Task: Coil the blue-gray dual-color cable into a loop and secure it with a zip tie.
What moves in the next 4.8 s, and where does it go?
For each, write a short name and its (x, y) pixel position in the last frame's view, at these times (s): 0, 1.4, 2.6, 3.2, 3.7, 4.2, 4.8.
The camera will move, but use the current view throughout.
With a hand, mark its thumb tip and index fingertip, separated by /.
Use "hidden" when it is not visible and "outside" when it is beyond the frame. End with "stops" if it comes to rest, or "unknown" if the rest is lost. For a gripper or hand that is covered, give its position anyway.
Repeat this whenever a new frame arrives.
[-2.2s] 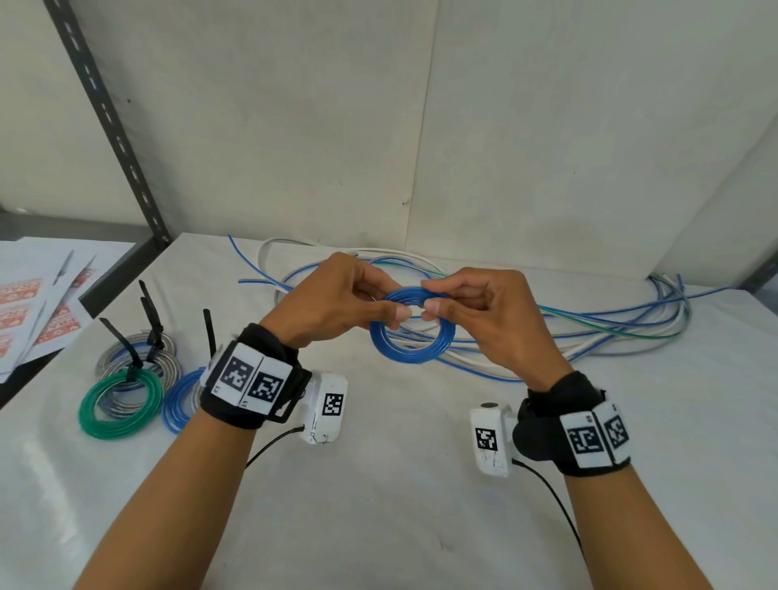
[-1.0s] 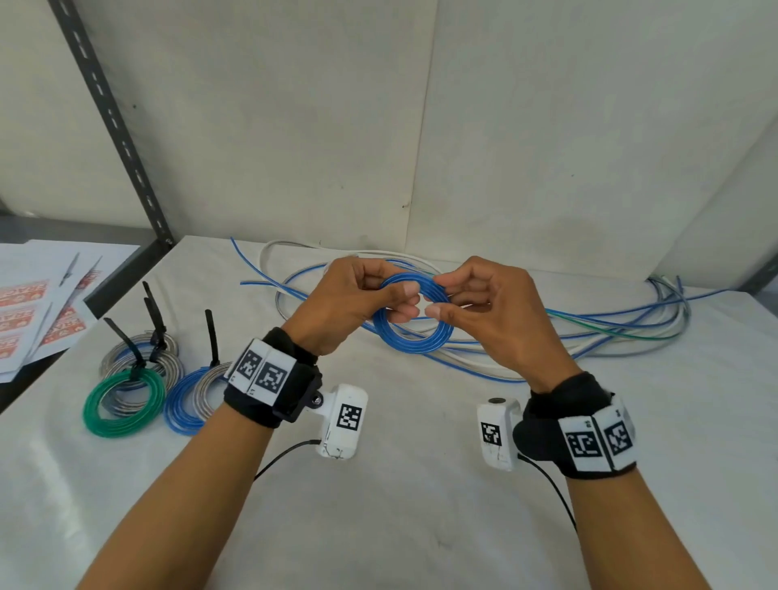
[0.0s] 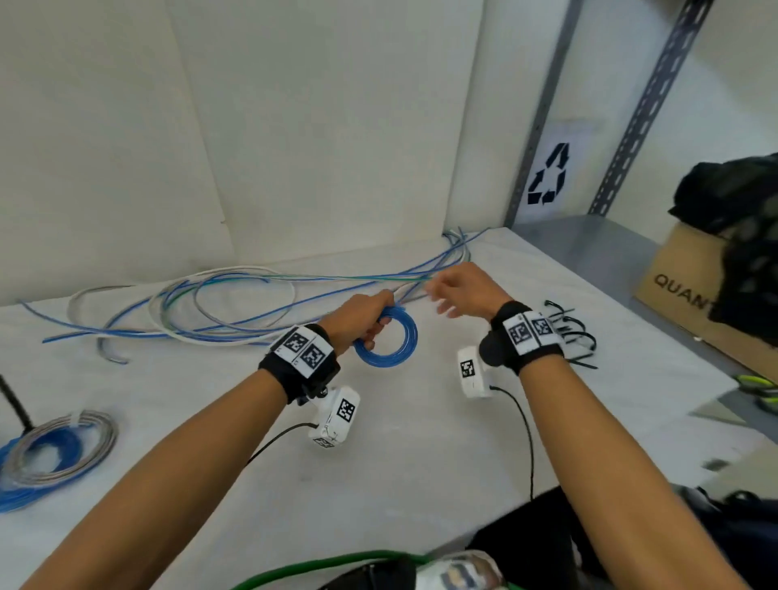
blue-gray dual-color cable: (387, 337) (261, 309) (213, 306) (227, 306) (233, 299) (225, 299) (256, 313)
black zip tie: hidden (280, 291) (210, 296) (237, 299) (245, 284) (231, 271) (255, 280)
left hand: (390, 301)/(381, 321) (241, 278)/(247, 296) (197, 273)/(199, 284) (224, 280)/(223, 289) (229, 276)/(233, 277) (215, 270)/(221, 272) (244, 283)/(246, 286)
right hand: (427, 290)/(428, 295) (292, 247)/(287, 244) (227, 285)/(222, 280) (240, 282)/(238, 278) (250, 272)/(249, 270) (241, 282)/(241, 274) (256, 263)/(254, 260)

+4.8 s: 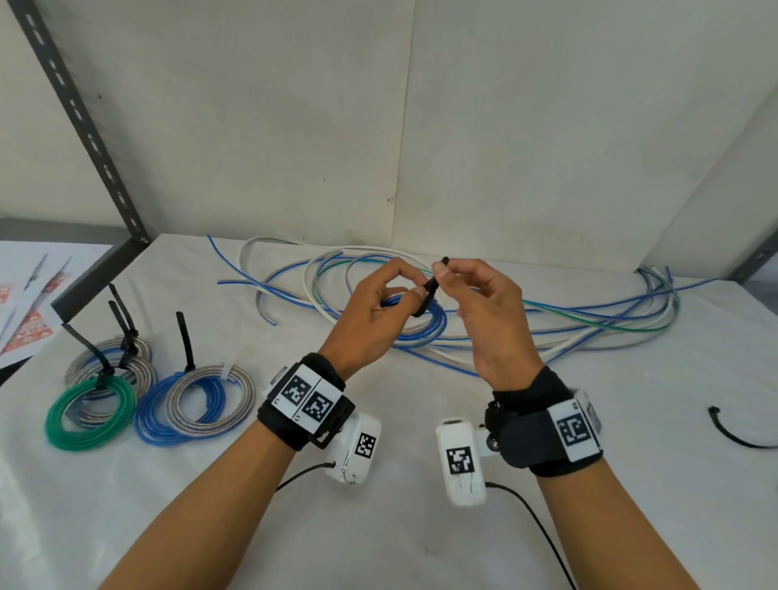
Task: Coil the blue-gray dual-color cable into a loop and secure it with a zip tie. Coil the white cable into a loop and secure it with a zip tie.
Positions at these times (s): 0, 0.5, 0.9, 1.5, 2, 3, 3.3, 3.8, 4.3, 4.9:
blue-gray dual-color cable: (416, 320) (441, 352) (444, 356) (379, 332) (255, 369) (248, 397) stops
black zip tie: (432, 286) (464, 287) (467, 285) (388, 281) (271, 300) (266, 358) hidden hidden hidden hidden
white cable: (346, 277) (346, 277) (346, 277) (346, 277) (346, 277) (323, 320) (379, 310) (475, 146) (420, 123) (398, 195)
left hand: (419, 287)/(420, 290) (455, 302)/(441, 329) (457, 308)/(437, 329) (355, 283)/(377, 303) (267, 331)/(275, 348) (279, 307)/(285, 301) (390, 323)/(398, 301) (412, 182)/(395, 221) (355, 147)/(382, 169) (367, 162)/(351, 204)
right hand: (440, 267)/(439, 264) (475, 260)/(471, 260) (485, 254)/(482, 251) (407, 244)/(405, 242) (272, 280)/(298, 275) (346, 349)/(360, 331) (394, 308)/(393, 307) (559, 207)/(554, 209) (469, 226)/(459, 229) (446, 230)/(436, 229)

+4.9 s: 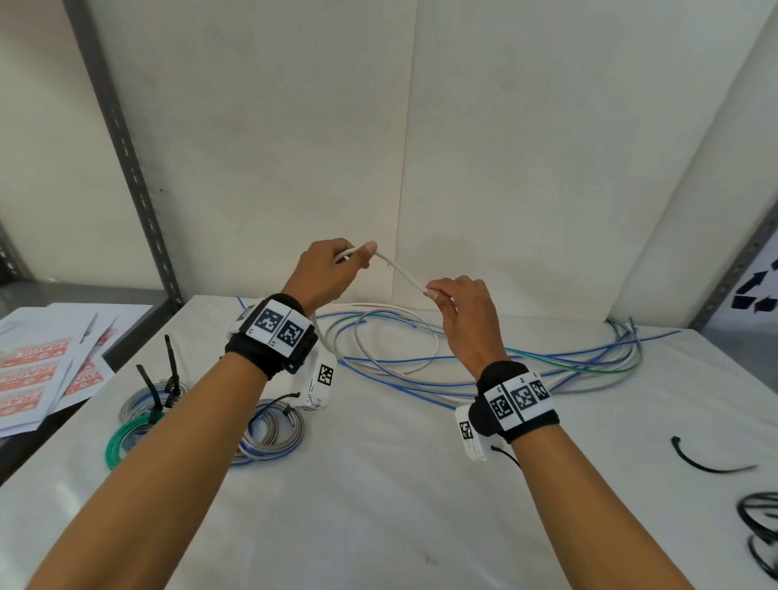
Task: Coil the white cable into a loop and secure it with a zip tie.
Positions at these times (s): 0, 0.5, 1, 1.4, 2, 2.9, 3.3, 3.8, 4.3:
white cable: (396, 268) (396, 260) (404, 280) (400, 321) (397, 344) (406, 350) (397, 324) (401, 338) (385, 323)
left hand: (373, 242)/(361, 272) (335, 215)/(347, 242) (361, 260)/(372, 282) (376, 284)/(383, 312) (389, 317)/(389, 333) (394, 323)/(401, 322) (380, 298)/(386, 300) (389, 291)/(376, 318) (375, 285)/(361, 308)
right hand: (433, 290)/(426, 289) (409, 293)/(417, 304) (436, 282)/(441, 270) (426, 301)/(413, 293) (406, 320)/(403, 312) (414, 314)/(415, 314) (429, 297)/(433, 297) (423, 309)/(423, 305) (460, 283)/(462, 289)

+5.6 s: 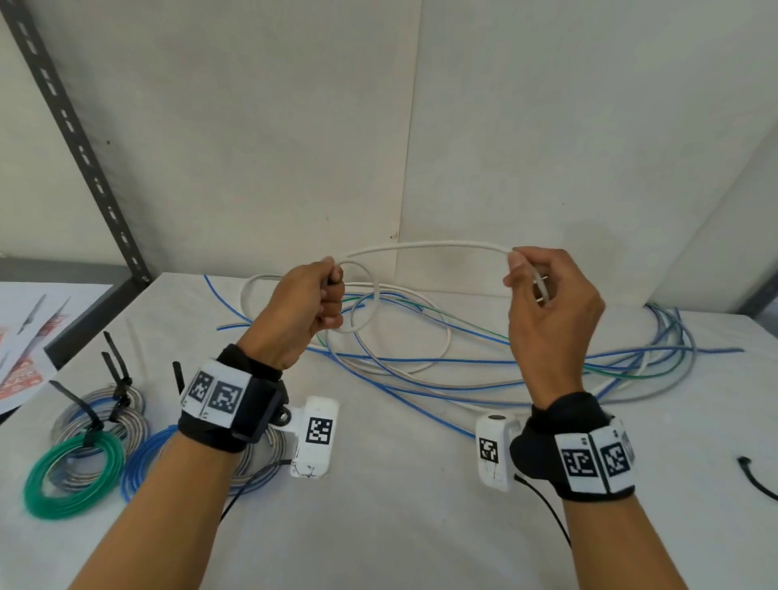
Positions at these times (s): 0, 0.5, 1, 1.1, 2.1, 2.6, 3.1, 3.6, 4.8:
white cable: (365, 286) (389, 303) (423, 328) (424, 332) (409, 331) (305, 255) (382, 302) (406, 338) (365, 287)
left hand: (324, 260)/(327, 275) (392, 279)/(393, 303) (419, 295)/(414, 334) (418, 295)/(413, 337) (401, 278)/(384, 327) (262, 212)/(286, 235) (381, 266)/(387, 298) (416, 284)/(389, 329) (328, 247)/(334, 281)
right hand: (516, 259)/(509, 262) (409, 326)/(415, 345) (417, 311)/(438, 317) (417, 307)/(444, 304) (425, 291)/(427, 299) (445, 313)/(446, 327) (398, 323)/(407, 361) (418, 290)/(436, 307) (419, 319)/(403, 299)

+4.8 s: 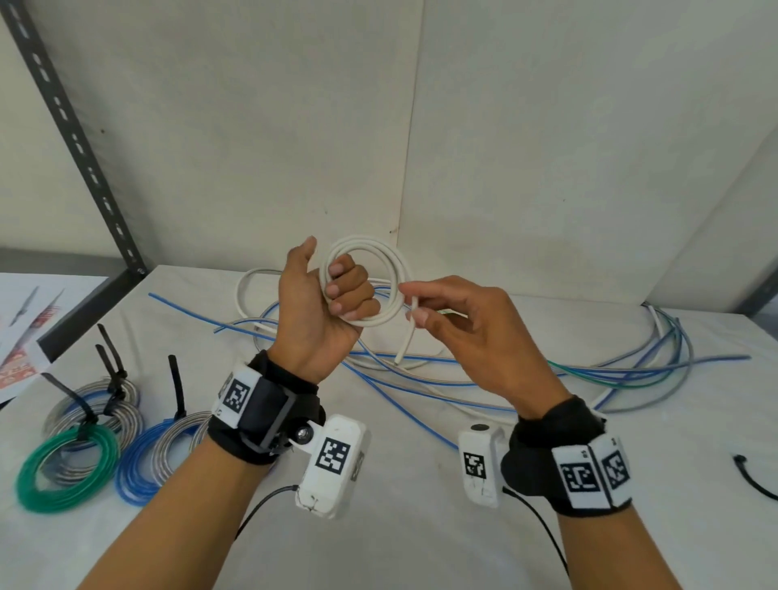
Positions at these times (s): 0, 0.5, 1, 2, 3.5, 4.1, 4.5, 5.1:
white cable: (365, 281) (382, 280) (389, 322) (387, 352) (462, 321) (449, 323) (423, 326) (398, 323)
left hand: (327, 240)/(333, 275) (345, 246)/(351, 276) (368, 261)/(379, 308) (340, 256)/(371, 280) (426, 298)/(419, 268) (424, 305)/(412, 286) (392, 276)/(413, 301) (385, 280)/(379, 309)
right hand: (419, 315)/(403, 294) (400, 299)/(410, 296) (416, 280)/(416, 256) (364, 329)/(362, 319) (476, 284)/(477, 278) (455, 285)/(452, 280) (457, 283)/(436, 279) (428, 298)/(412, 296)

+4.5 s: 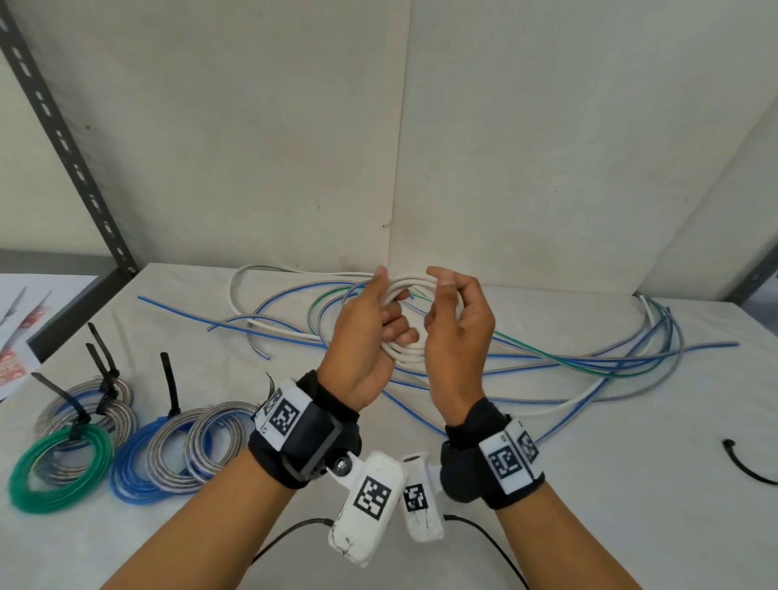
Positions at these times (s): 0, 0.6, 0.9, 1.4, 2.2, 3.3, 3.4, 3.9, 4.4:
white cable: (416, 319) (392, 316) (409, 324) (431, 344) (597, 404) (391, 308) (390, 316) (378, 302) (389, 299)
black zip tie: (745, 468) (745, 468) (745, 468) (745, 468) hidden (445, 304) (443, 308) (390, 281) (409, 281)
left hand: (384, 269)/(406, 294) (378, 273)/(372, 303) (401, 284)/(402, 308) (421, 301)/(416, 330) (590, 344)/(575, 379) (381, 274)/(386, 281) (384, 279)/(391, 292) (371, 253)/(386, 270) (395, 254)/(413, 265)
right hand: (449, 275)/(429, 272) (420, 290)/(404, 289) (433, 284)/(423, 318) (450, 299)/(450, 342) (718, 423)/(723, 416) (408, 305)/(402, 310) (407, 311)/(400, 315) (415, 284)/(414, 284) (420, 274)/(409, 297)

